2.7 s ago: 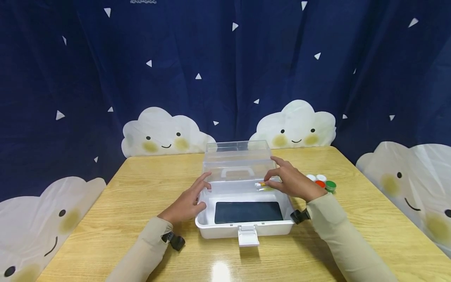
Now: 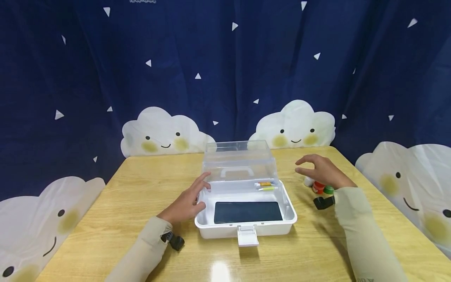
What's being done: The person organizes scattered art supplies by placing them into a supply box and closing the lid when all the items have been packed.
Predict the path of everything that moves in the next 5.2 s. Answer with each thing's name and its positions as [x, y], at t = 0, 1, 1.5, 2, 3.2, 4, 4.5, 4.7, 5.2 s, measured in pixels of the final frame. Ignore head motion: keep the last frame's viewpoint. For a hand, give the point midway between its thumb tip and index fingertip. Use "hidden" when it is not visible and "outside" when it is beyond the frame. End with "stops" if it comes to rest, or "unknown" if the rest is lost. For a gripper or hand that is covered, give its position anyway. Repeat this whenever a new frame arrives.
right hand: [297, 168] [303, 170] [306, 173] [308, 175] stops

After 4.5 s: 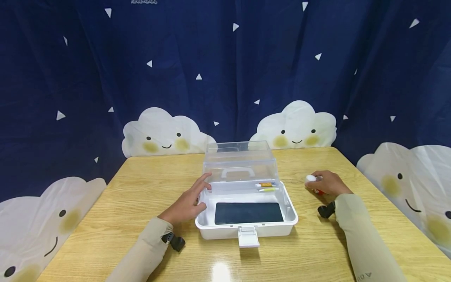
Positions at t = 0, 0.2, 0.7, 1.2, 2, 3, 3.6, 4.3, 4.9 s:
small white-lidded paint pot: [311, 180] [311, 180] [310, 178] [308, 173] [304, 164] [289, 154] [278, 150] [269, 152] [268, 153]
right hand: [310, 181] [310, 181] [309, 178] [307, 174] [303, 165] [289, 155] [278, 150] [269, 153] [269, 155]

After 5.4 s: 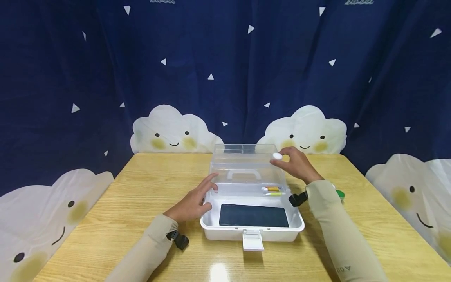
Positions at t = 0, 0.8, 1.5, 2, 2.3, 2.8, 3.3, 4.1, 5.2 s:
right hand: [277, 159] [275, 159] [276, 160] [278, 159] [278, 160] [278, 160] [278, 160] [286, 163] [309, 164]

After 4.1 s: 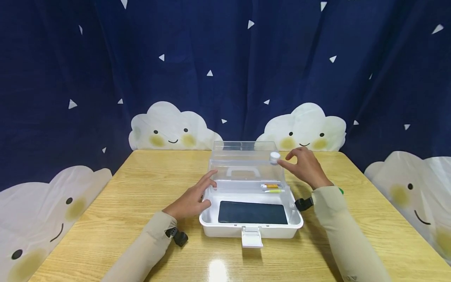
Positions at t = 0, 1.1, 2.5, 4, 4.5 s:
right hand: [285, 161] [308, 162] [322, 174] [325, 181] [325, 184]

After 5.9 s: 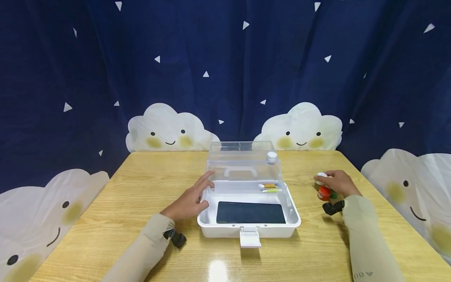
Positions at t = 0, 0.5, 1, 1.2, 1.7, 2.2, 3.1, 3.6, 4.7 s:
small white-lidded paint pot: [321, 177] [317, 170] [314, 165] [311, 164] [307, 161] [304, 157] [296, 154] [288, 149] [269, 146]
right hand: [319, 176] [316, 168] [313, 164] [311, 162] [307, 158] [303, 155] [294, 152] [287, 146] [266, 146]

